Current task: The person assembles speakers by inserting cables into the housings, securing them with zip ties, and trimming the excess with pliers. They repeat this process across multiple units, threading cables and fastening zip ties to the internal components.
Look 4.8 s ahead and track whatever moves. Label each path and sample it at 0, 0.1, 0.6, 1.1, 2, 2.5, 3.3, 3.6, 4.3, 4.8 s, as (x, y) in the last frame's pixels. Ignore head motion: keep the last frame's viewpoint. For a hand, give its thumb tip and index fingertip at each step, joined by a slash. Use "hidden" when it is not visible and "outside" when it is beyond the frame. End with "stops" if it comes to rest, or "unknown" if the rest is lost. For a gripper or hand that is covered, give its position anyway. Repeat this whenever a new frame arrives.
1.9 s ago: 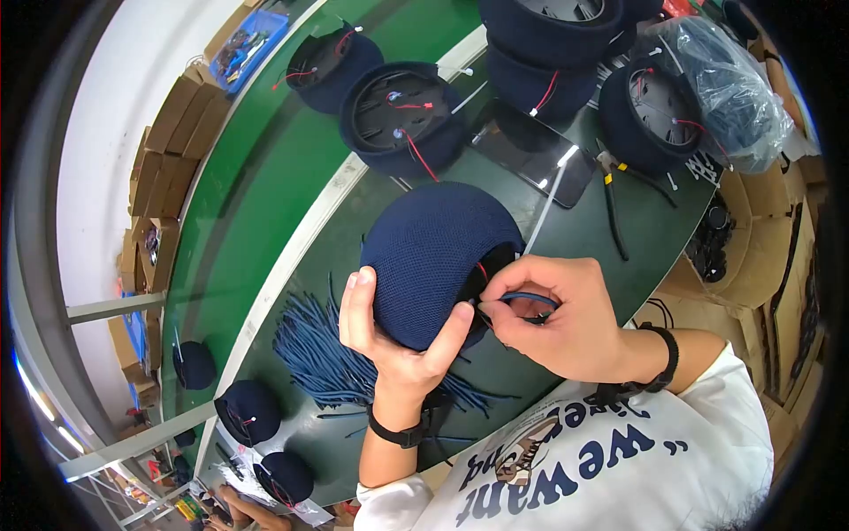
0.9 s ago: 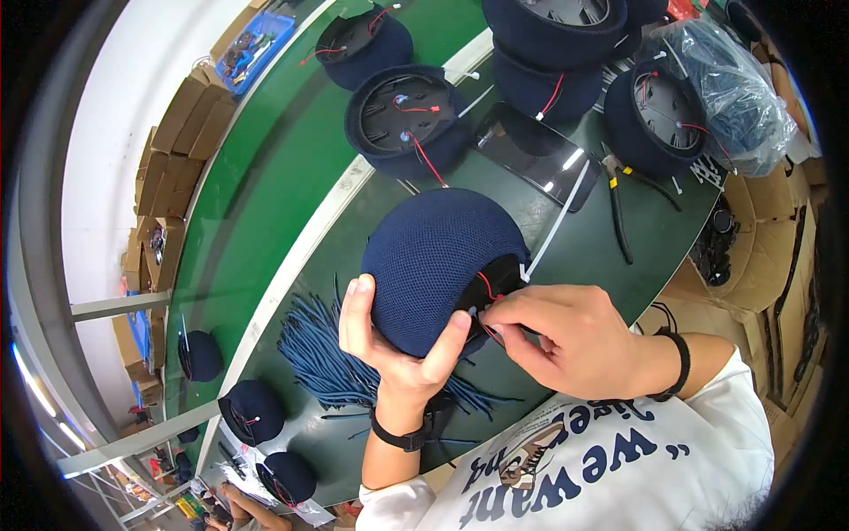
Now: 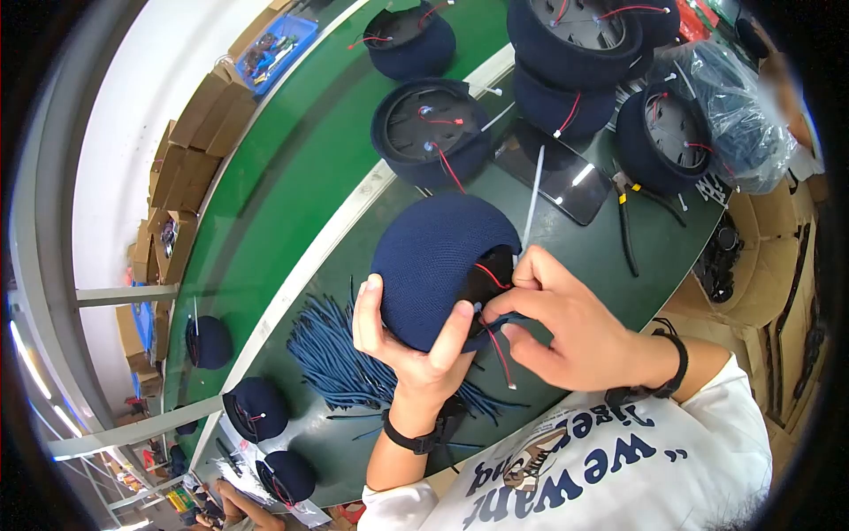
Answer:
navy fabric speaker housing: (446, 271) (426, 268) (293, 185) (309, 156) stops
navy fabric speaker housing: (410, 42) (410, 42) (420, 30) (307, 191) (509, 264) (505, 256) (481, 244) (482, 251) (483, 259) (476, 252)
white zip tie: hidden hidden hidden (376, 50) (511, 335) (521, 332) (515, 306) (534, 316) (548, 336) (529, 317)
left hand: (469, 310)/(466, 306) (469, 311)/(418, 294) (327, 209)/(260, 189) (359, 336)/(208, 267) (492, 337)/(495, 324) (494, 336)/(499, 324) (518, 325)/(525, 305) (496, 312)/(503, 303) (504, 318)/(464, 225) (511, 327)/(510, 312)
right hand: (516, 335)/(496, 313) (527, 314)/(495, 282) (425, 52)/(423, 41) (428, 176)/(389, 173) (538, 338)/(537, 333) (544, 328)/(542, 324) (534, 322)/(536, 313) (569, 333)/(578, 332) (522, 305)/(473, 217) (546, 329)/(552, 304)

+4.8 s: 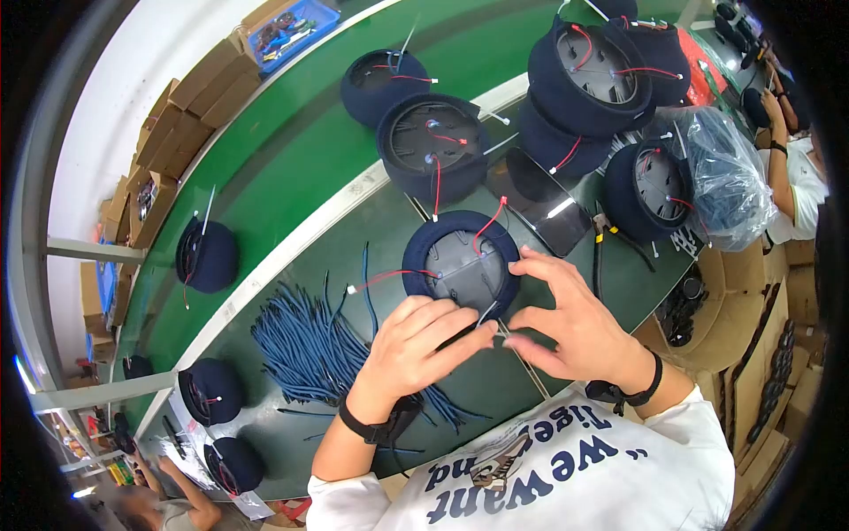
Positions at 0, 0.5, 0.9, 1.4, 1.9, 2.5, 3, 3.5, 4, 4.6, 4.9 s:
navy fabric speaker housing: (462, 267) (453, 265) (452, 263) (451, 268) (450, 271) (447, 270) stops
short blue cord: hidden hidden hidden hidden hidden hidden hidden hidden hidden (331, 436) (399, 412)
white zip tie: (501, 335) (525, 315) (516, 324) (498, 348) (498, 348) (498, 348) (474, 326) (491, 363) (491, 363) (491, 363) hidden
left hand: (482, 342)/(486, 327) (493, 326)/(504, 306) (481, 327)/(492, 311) (425, 280)/(396, 229) (459, 334)/(406, 224) (459, 335)/(407, 221) (468, 322)/(406, 225) (341, 295)/(308, 264) (334, 292)/(327, 287) (269, 413)/(273, 401) (345, 393)/(347, 383)
right hand: (515, 347)/(524, 325) (535, 331)/(553, 325) (533, 345)/(552, 338) (484, 252)/(465, 203) (484, 311)/(473, 214) (479, 344)/(496, 311) (487, 328)/(502, 319) (540, 267)/(547, 268) (494, 342)/(501, 340) (393, 386)/(373, 399) (530, 265)/(510, 309)

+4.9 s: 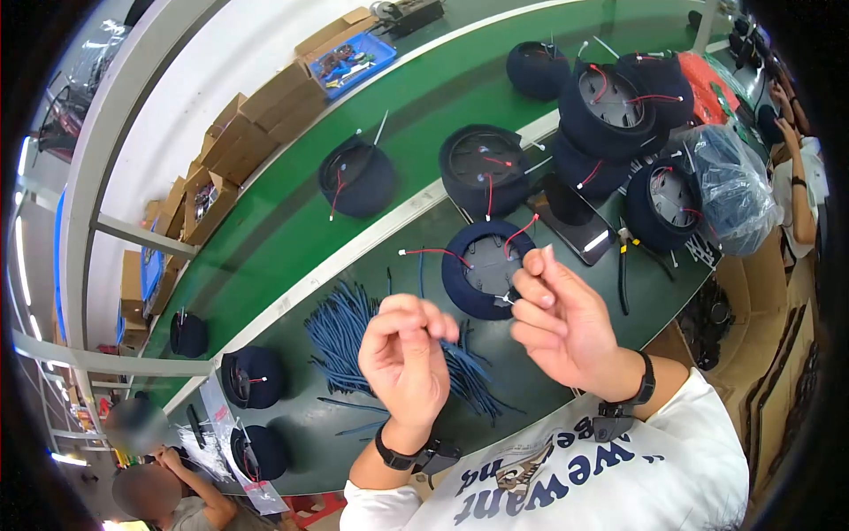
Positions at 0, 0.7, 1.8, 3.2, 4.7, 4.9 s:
navy fabric speaker housing: (490, 269) (490, 269) (490, 269) (507, 270) (476, 267) (482, 273)
short blue cord: (458, 349) (530, 233) (485, 310) hidden hidden hidden
white zip tie: hidden hidden hidden (588, 245) (572, 218) (582, 228)
left hand: (416, 330)/(418, 321) (484, 334)/(474, 340) (478, 313)/(468, 303) (499, 313)/(505, 305) (493, 308)/(452, 304) (488, 322)/(427, 313)
right hand: (560, 244)/(545, 272) (558, 249)/(541, 235) (497, 311)/(493, 303) (540, 329)/(531, 308) (536, 324)/(527, 298) (537, 326)/(527, 300)

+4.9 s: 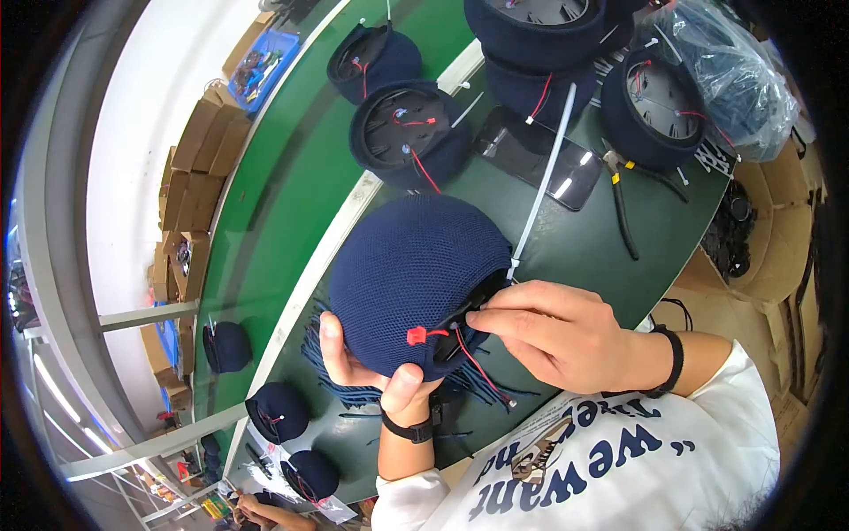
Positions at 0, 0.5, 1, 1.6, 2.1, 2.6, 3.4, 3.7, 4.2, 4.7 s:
navy fabric speaker housing: (421, 285) (433, 289) (424, 290) (425, 289) (430, 288) (439, 284) (429, 282) (424, 276) (286, 190) (324, 137)
navy fabric speaker housing: (373, 62) (373, 62) (373, 62) (373, 62) (373, 62) (373, 62) (373, 62) (373, 62) (373, 62) outside
short blue cord: hidden hidden hidden hidden hidden hidden (502, 322) (487, 331) hidden hidden
white zip tie: (544, 183) (561, 191) (552, 182) (555, 187) (555, 189) (558, 196) (542, 189) (530, 177) (266, 141) hidden
left hand: (454, 331)/(359, 364) (434, 363)/(361, 361) (399, 398)/(322, 323) (431, 345)/(343, 363) (440, 336)/(374, 368) (447, 319)/(403, 359) (440, 319)/(430, 356) (455, 306)/(398, 344) (299, 192)/(236, 217) (269, 270)/(240, 263)
right hand: (504, 337)/(477, 318) (500, 344)/(482, 331) (517, 339)/(499, 329) (504, 339)/(486, 330) (505, 338)/(491, 329) (499, 348)/(481, 331) (494, 338)/(476, 318) (490, 344)/(466, 321) (370, 47)/(374, 19) (417, 9)/outside

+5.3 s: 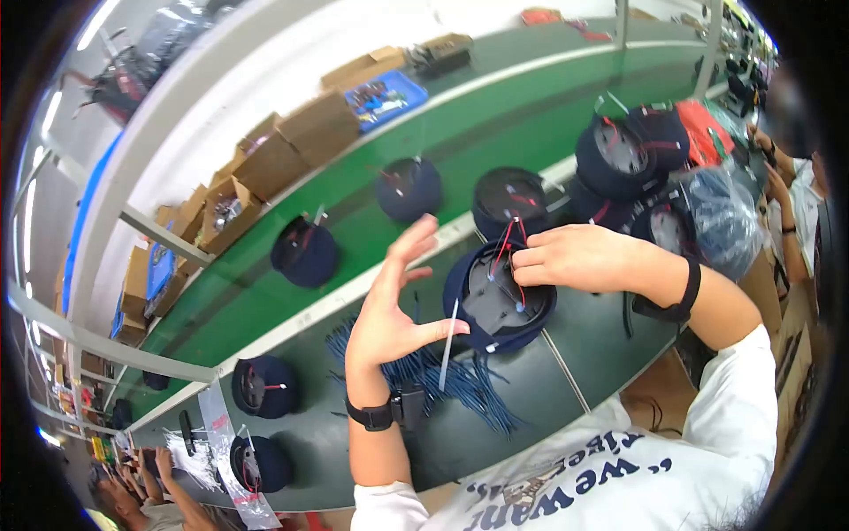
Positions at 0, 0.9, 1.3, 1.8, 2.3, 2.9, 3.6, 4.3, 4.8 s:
navy fabric speaker housing: (499, 295) (538, 282) (538, 278) (536, 279) (534, 277) (534, 277) (527, 283) (527, 295) (529, 296)
white zip tie: (448, 344) (538, 366) (554, 356) (554, 333) (551, 332) (549, 330) (558, 334) (558, 362) (558, 362)
left hand: (469, 330)/(433, 225) (527, 359)/(537, 343) (548, 339)/(552, 324) (536, 341)/(535, 333) (525, 342)/(526, 334) (531, 337)/(530, 331) (535, 337)/(541, 329) (528, 351)/(515, 274) (530, 339)/(509, 272)
right hand: (543, 279)/(530, 278) (568, 334)/(567, 324) (569, 333)/(566, 325) (569, 333)/(567, 324) (567, 330)/(565, 320) (557, 331)/(557, 321) (575, 337)/(578, 337) (541, 346)/(526, 280) (545, 303)/(534, 257)

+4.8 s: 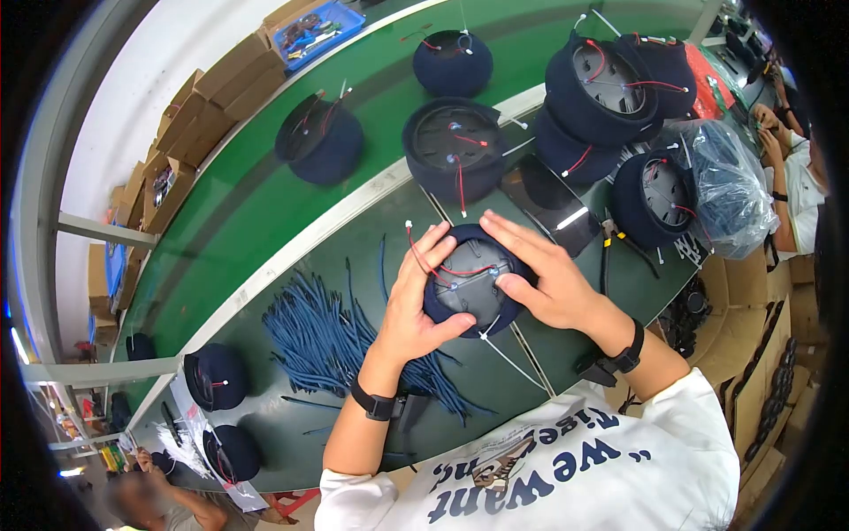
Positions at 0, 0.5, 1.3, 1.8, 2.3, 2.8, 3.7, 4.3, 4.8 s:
short blue cord: hidden hidden hidden hidden hidden hidden hidden (297, 263) (457, 230)
white zip tie: (515, 364) (507, 335) (531, 357) (531, 357) (522, 364) (538, 355) stops
left hand: (480, 327)/(452, 240) (498, 345)/(499, 323) (487, 342)/(452, 227) (490, 343)/(467, 243) (455, 339)/(405, 328) (473, 346)/(439, 319) (457, 354)/(400, 257) (303, 273)/(299, 269) (388, 284)/(382, 257)
right hand: (499, 284)/(484, 223) (516, 342)/(527, 335) (496, 263)/(515, 257) (498, 237)/(533, 251) (512, 358)/(531, 320) (556, 315)/(547, 302) (530, 334)/(523, 267) (492, 288)/(477, 310) (517, 208)/(483, 213)

